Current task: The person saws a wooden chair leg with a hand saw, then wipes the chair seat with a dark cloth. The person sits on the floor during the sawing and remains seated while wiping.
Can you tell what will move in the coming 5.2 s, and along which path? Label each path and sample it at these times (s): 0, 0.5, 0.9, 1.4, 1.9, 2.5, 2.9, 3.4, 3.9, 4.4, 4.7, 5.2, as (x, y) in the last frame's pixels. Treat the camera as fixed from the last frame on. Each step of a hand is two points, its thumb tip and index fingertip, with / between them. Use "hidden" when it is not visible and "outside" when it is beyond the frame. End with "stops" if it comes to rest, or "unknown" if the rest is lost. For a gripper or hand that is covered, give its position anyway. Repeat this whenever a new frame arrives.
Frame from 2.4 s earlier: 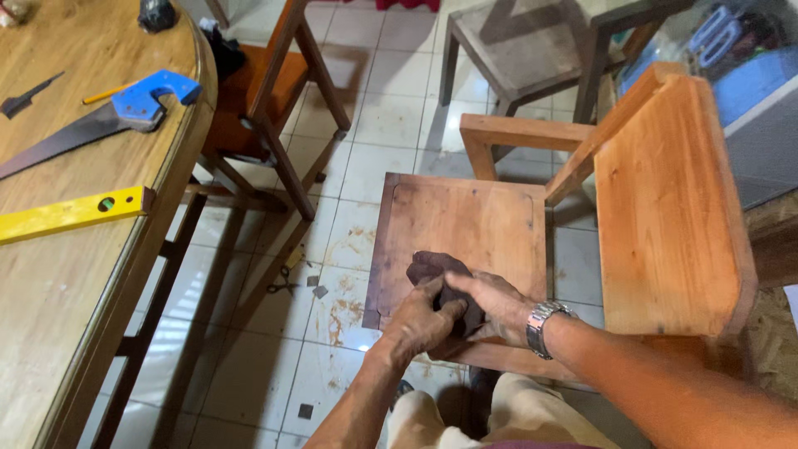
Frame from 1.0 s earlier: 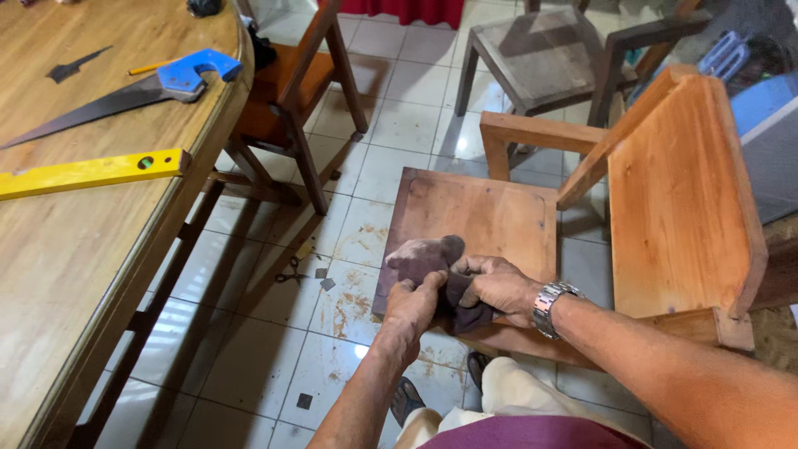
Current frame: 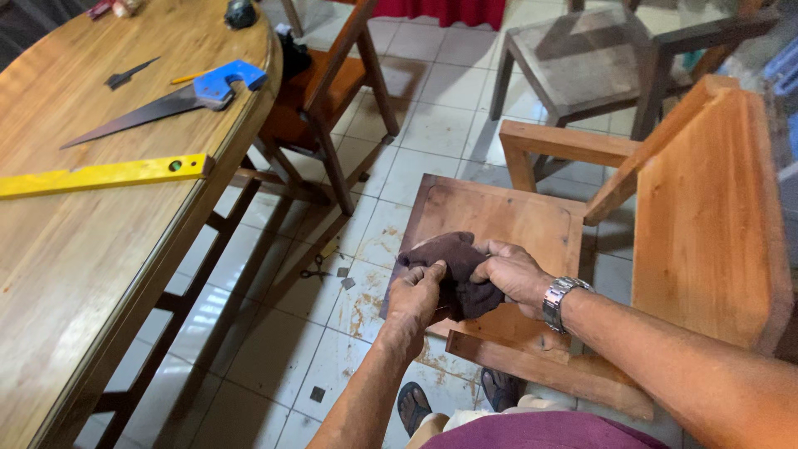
dark brown cloth: (454, 271) (470, 276) (475, 289) (479, 293) (477, 286) (495, 298) (491, 294) (479, 272) (481, 223) (463, 186) (443, 169) (431, 133)
left hand: (441, 263)/(450, 277) (448, 286)/(451, 289) (454, 301)/(461, 300) (457, 304)/(462, 305) (455, 305)/(465, 309) (461, 302)/(471, 306) (466, 288)/(473, 298) (465, 276)/(472, 282) (497, 204)/(484, 209) (505, 130)/(493, 139) (497, 86)/(489, 101) (496, 32)/(484, 50)
right hand: (473, 275)/(464, 258) (491, 273)/(489, 264) (493, 271)/(493, 269) (494, 269)/(494, 271) (493, 265)/(487, 265) (513, 272)/(507, 278) (514, 273)/(506, 283) (500, 242)/(497, 251) (509, 179)/(506, 185) (511, 114)/(507, 115) (495, 78)/(491, 84) (489, 23)/(481, 25)

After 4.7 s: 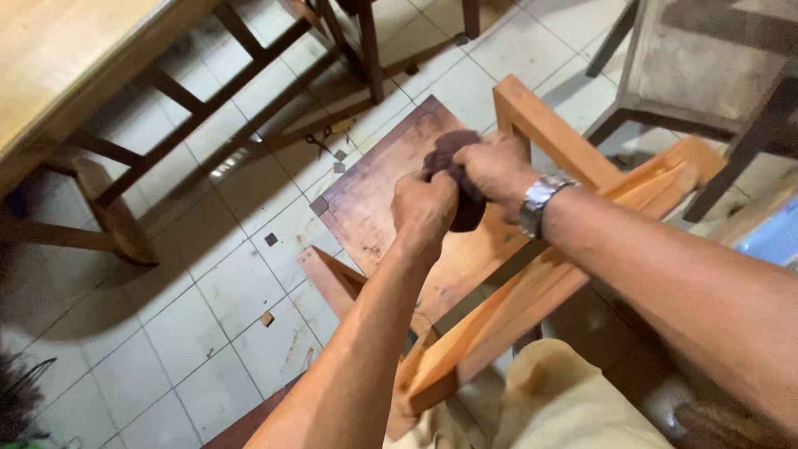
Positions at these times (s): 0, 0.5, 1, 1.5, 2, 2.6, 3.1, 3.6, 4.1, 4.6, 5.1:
dark brown cloth: (456, 175) (464, 131) (503, 99) (540, 109) (656, 91) (660, 126) stops
left hand: (443, 172)/(440, 176) (491, 99)/(479, 109) (525, 38)/(510, 50) (574, 34)/(559, 52) (638, 24)/(616, 32) (482, 133)/(470, 135) (397, 193)/(388, 191) (358, 183)/(355, 185) (360, 178)/(362, 182) (340, 70)/(344, 109) (369, 68)/(368, 93)
right hand: (461, 154)/(462, 154) (493, 82)/(492, 76) (527, 29)/(540, 22) (575, 26)/(579, 28) (644, 22)/(679, 5) (475, 145)/(474, 156) (402, 195)/(406, 208) (365, 190)/(370, 201) (381, 194)/(390, 200) (359, 129)/(367, 141) (378, 127)/(375, 134)

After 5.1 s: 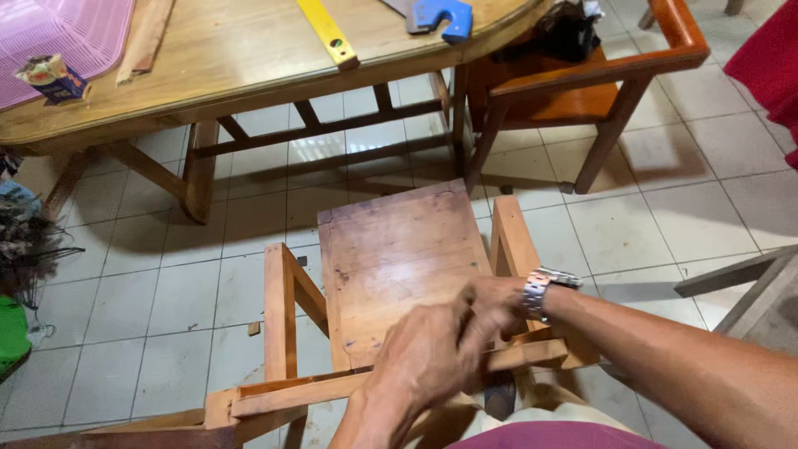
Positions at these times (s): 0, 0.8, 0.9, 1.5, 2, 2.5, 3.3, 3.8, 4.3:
light unfinished wooden armchair: (405, 299) (405, 299) (387, 309) (393, 298) (384, 301) (388, 291) (377, 284) stops
left hand: (487, 327)/(471, 335) (452, 375)/(456, 363) (451, 369)/(455, 359) (447, 373)/(436, 351) (436, 362)/(422, 346) (432, 358)/(434, 328) (430, 362)/(401, 326) (428, 360)/(402, 333) (424, 358)/(413, 327)
right hand: (464, 334)/(457, 330) (445, 312)/(449, 321) (446, 306)/(451, 316) (450, 276)/(456, 291) (434, 277)/(435, 292) (439, 266)/(442, 273) (426, 286)/(427, 285) (422, 289)/(430, 292) (419, 294)/(433, 301)

